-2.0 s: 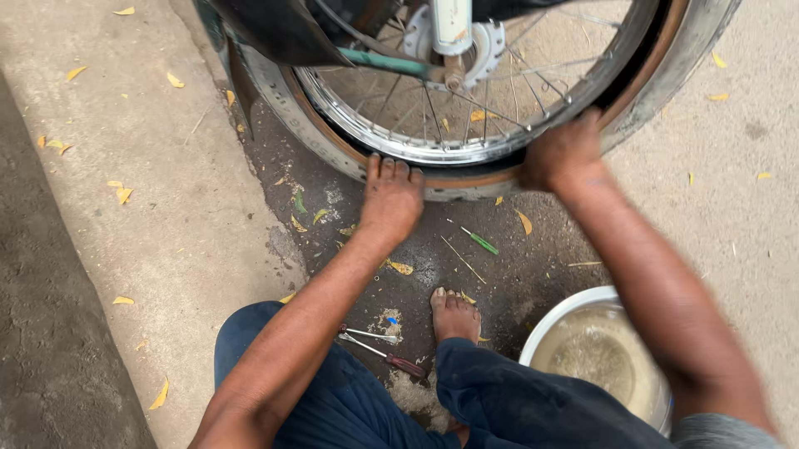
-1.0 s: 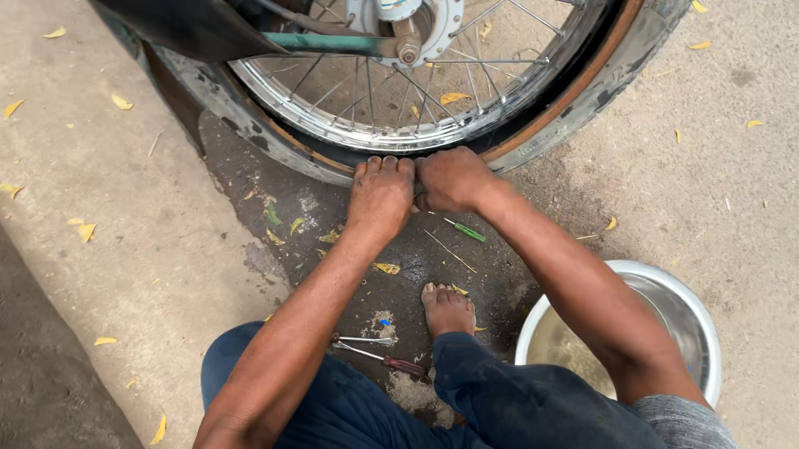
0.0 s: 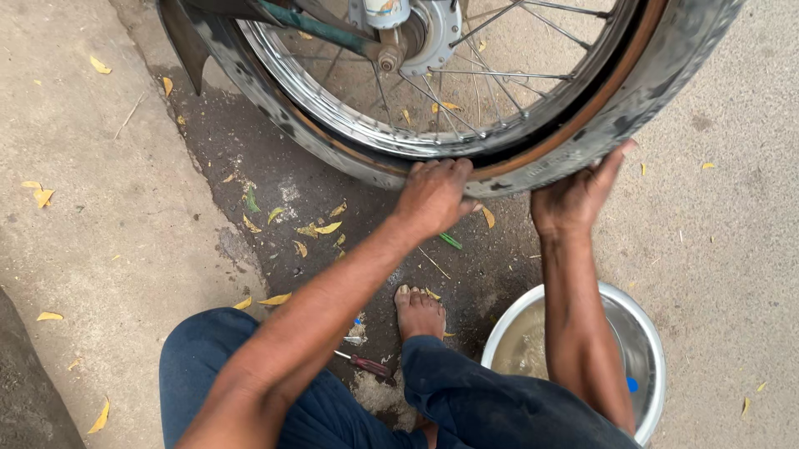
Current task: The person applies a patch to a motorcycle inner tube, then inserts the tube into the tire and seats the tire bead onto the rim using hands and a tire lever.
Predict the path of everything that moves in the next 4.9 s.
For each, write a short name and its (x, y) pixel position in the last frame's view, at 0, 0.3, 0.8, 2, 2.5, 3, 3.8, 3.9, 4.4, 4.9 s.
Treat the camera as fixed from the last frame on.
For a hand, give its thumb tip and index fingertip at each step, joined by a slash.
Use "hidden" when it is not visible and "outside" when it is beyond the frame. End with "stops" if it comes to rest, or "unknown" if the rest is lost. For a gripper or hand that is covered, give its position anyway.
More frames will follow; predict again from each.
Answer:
spoked motorcycle wheel with tire: (418, 56) (414, 63) (408, 62) outside outside outside (409, 43) (412, 44) (428, 47) (402, 53)
left hand: (474, 209)/(460, 170) (501, 194)/(481, 177) (502, 197)/(485, 167) (512, 180)/(488, 156) (373, 167)/(367, 156) (370, 168)/(369, 162) (367, 175)/(365, 170) (366, 175)/(364, 170) (380, 187)/(379, 158) (383, 181)/(379, 173)
right hand: (630, 159)/(589, 125) (600, 210)/(552, 188) (524, 171)/(493, 156) (566, 115)/(534, 93) (494, 147)/(472, 148) (417, 183)/(425, 160) (434, 203)/(466, 177) (409, 210)/(433, 186) (501, 167)/(512, 161) (393, 192)/(397, 176)

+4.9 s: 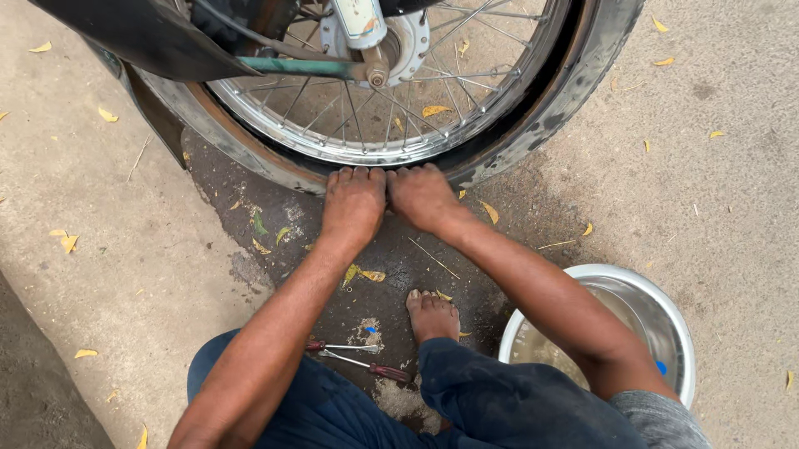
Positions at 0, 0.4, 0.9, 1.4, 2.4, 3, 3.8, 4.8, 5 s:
spoked motorcycle wheel with tire: (385, 65) (407, 81) (392, 68) (409, 72) (404, 58) (392, 70) (395, 88) (394, 82) (390, 78)
left hand: (382, 191)/(377, 184) (347, 181)/(343, 163) (351, 192)/(348, 182) (359, 201)/(363, 168) (336, 189)/(348, 152) (360, 199)/(357, 162) (354, 201)/(351, 193) (366, 211)/(350, 184) (360, 206)/(347, 185)
right hand: (395, 201)/(398, 184) (520, 147)/(533, 150) (395, 216)/(414, 194) (496, 172)/(519, 146) (494, 155)/(527, 133) (389, 202)/(400, 188) (427, 217)/(454, 184) (426, 200)/(436, 191) (453, 190)/(470, 189)

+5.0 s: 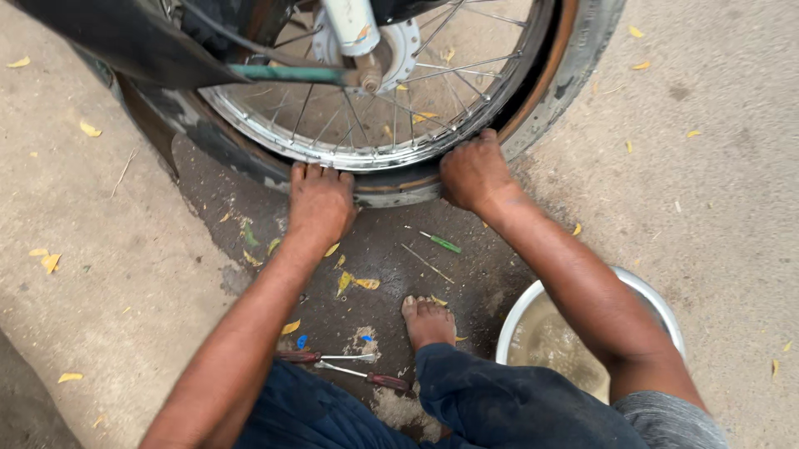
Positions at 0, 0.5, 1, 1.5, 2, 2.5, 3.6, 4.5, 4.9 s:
spoked motorcycle wheel with tire: (377, 70) (366, 52) (381, 25) (377, 23) (372, 56) (383, 70) (409, 64) (379, 76) (367, 74)
left hand: (351, 202)/(337, 181) (339, 188)/(336, 181) (344, 202)/(344, 175) (328, 197)/(327, 169) (345, 215)/(337, 178) (355, 207)/(351, 171) (347, 188)/(341, 174) (328, 186)/(324, 174) (340, 190)/(336, 183)
right hand: (444, 182)/(462, 181) (444, 181)/(454, 174) (393, 196)/(399, 182) (426, 185)/(461, 167) (400, 204)/(406, 187) (417, 187)/(433, 164) (372, 220)/(385, 196) (355, 223)/(372, 193) (438, 207)/(431, 203)

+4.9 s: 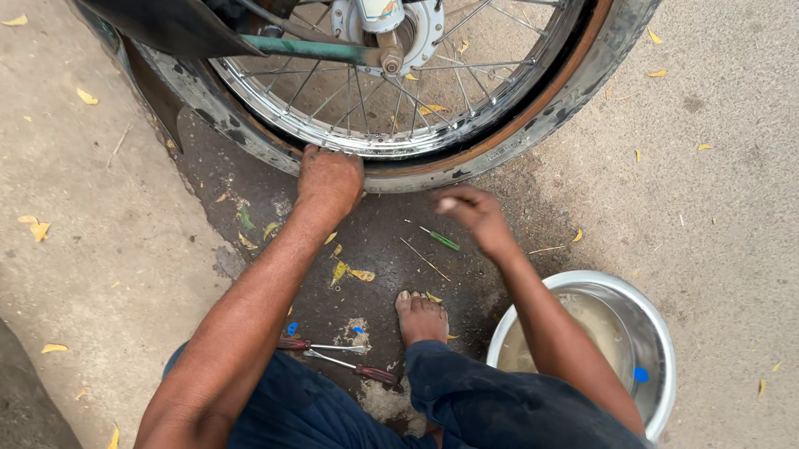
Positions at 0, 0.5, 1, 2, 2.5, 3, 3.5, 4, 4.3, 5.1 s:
spoked motorcycle wheel with tire: (399, 57) (388, 51) (407, 70) (401, 38) outside stops
black rubber inner tube: (181, 30) (181, 30) (181, 30) (181, 30) (181, 30) outside (540, 130) (461, 93) (528, 80) (457, 31)
left hand: (353, 175)/(350, 169) (456, 192)/(435, 180) (482, 197)/(456, 173) (554, 137)/(541, 108) (313, 80)/(286, 12) unknown
right hand: (450, 200)/(442, 196) (592, 175)/(549, 148) (576, 134)/(530, 111) (574, 135)/(524, 111) (553, 154)/(511, 160) (571, 179)/(544, 184) outside/(793, 171) (650, 180)/(661, 164) outside (519, 149)/(570, 106)

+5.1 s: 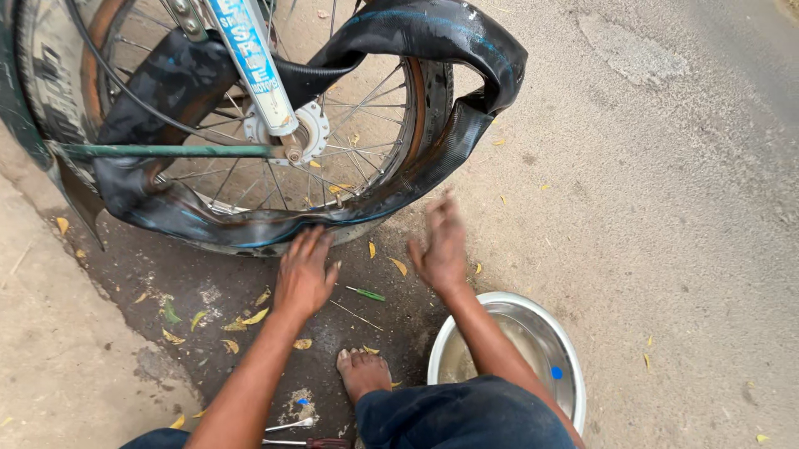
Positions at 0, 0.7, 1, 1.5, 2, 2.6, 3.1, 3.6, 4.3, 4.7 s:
spoked motorcycle wheel with tire: (281, 125) (277, 169) (280, 173) (270, 176) (283, 180) (282, 183) (279, 192) (290, 228) (278, 184) (277, 182)
black rubber inner tube: (337, 150) (347, 201) (345, 199) (350, 217) (403, 187) (393, 203) (395, 218) (393, 217) (404, 214) (406, 218)
left hand: (336, 269)/(323, 235) (348, 285)/(328, 243) (340, 279)/(327, 258) (341, 284)/(315, 233) (350, 279)/(325, 268) (271, 278)/(261, 265) (273, 289)/(254, 267) (303, 279)/(270, 282) (308, 250)/(314, 250) (309, 252)/(316, 253)
right hand: (412, 228)/(438, 191) (381, 200)/(374, 185) (378, 199)/(378, 193) (367, 233)/(389, 228) (375, 222)/(392, 211) (334, 262)/(356, 235) (345, 273)/(337, 243) (349, 271)/(343, 245) (330, 276)/(321, 247) (334, 283)/(316, 250)

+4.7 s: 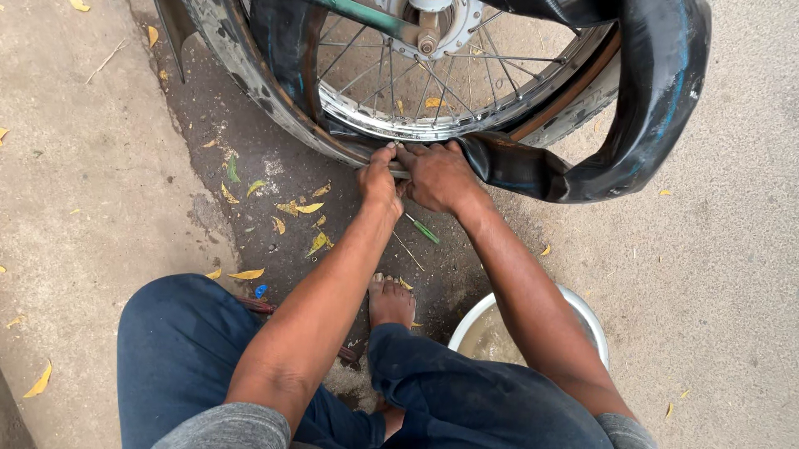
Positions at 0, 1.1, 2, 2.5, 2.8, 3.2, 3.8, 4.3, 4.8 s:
black rubber inner tube: (512, 160) (518, 159) (517, 166) (508, 166) (514, 163) (510, 166) (519, 166) (520, 170) (511, 177)
left hand: (389, 147)/(394, 151) (396, 151)/(399, 155) (394, 152)/(400, 156) (387, 152)/(395, 152) (383, 159)/(392, 165) (395, 155)/(402, 157) (402, 156)/(401, 160) (401, 162)/(405, 164) (386, 161)/(401, 162)
right hand: (406, 191)/(401, 149) (413, 167)/(415, 150) (417, 136)/(409, 135) (444, 105)/(409, 121) (451, 119)/(412, 136) (407, 152)/(407, 149) (414, 182)/(429, 166) (408, 178)/(418, 155) (461, 130)/(419, 137)

